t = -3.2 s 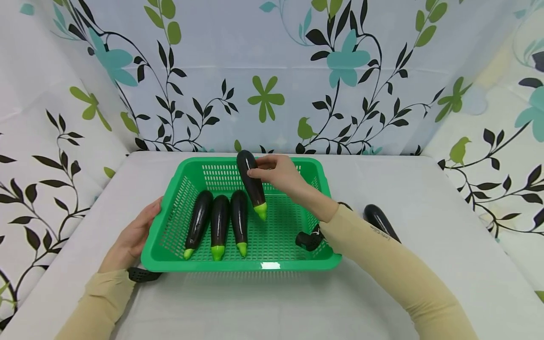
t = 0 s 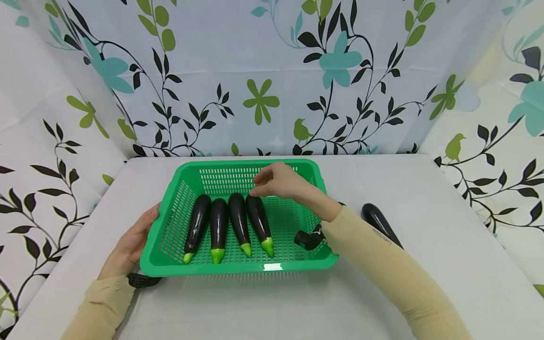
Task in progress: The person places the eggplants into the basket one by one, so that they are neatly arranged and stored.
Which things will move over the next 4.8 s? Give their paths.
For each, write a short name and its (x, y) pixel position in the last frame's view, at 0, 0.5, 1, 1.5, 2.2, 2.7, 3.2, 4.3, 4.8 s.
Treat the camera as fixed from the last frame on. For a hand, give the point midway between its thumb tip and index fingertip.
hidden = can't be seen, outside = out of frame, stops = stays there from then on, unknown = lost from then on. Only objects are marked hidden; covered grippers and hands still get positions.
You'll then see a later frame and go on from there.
dark purple eggplant with green stem: (381, 226) (381, 226) (381, 226) (381, 226) (381, 226) (381, 226) (381, 226) (382, 219) (383, 215)
right hand: (248, 187) (263, 177) (306, 181) (336, 196) (358, 202) (365, 205) (368, 209) (364, 203) (367, 196)

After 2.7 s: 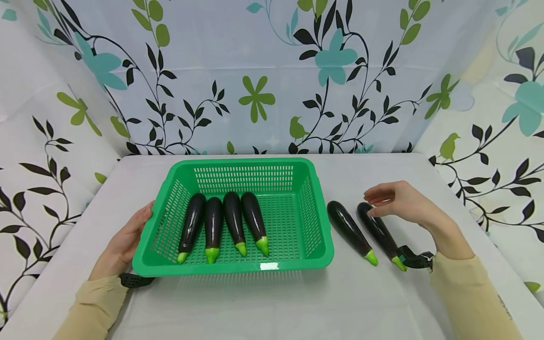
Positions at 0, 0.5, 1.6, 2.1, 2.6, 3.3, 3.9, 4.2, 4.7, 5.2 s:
dark purple eggplant with green stem: (378, 231) (378, 231) (376, 219) (377, 215) (374, 210) (369, 207) (361, 197) (353, 200) (316, 191) (276, 179)
right hand: (360, 204) (363, 208) (359, 202) (362, 195) (362, 189) (359, 185) (358, 175) (351, 177) (313, 166) (270, 153)

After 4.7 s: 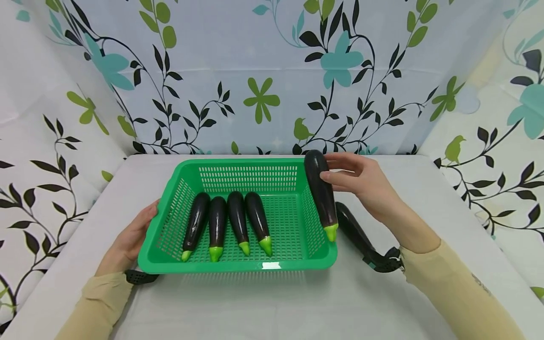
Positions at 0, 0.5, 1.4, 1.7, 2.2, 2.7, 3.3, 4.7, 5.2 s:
dark purple eggplant with green stem: (321, 192) (282, 179) (259, 192) (265, 203) (277, 221) stops
right hand: (318, 167) (275, 154) (252, 170) (254, 182) (262, 197) (264, 200) (264, 189) (329, 191) (340, 199)

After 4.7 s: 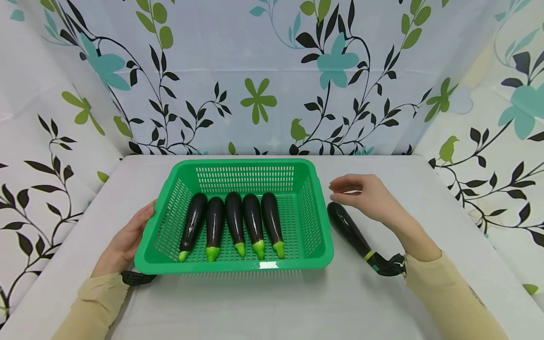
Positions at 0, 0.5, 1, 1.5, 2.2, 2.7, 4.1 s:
dark purple eggplant with green stem: (350, 230) (350, 230) (350, 230) (348, 229) (347, 228) (347, 227) (340, 209)
right hand: (326, 191) (337, 199) (337, 211) (333, 212) (332, 212) (335, 211) (336, 191)

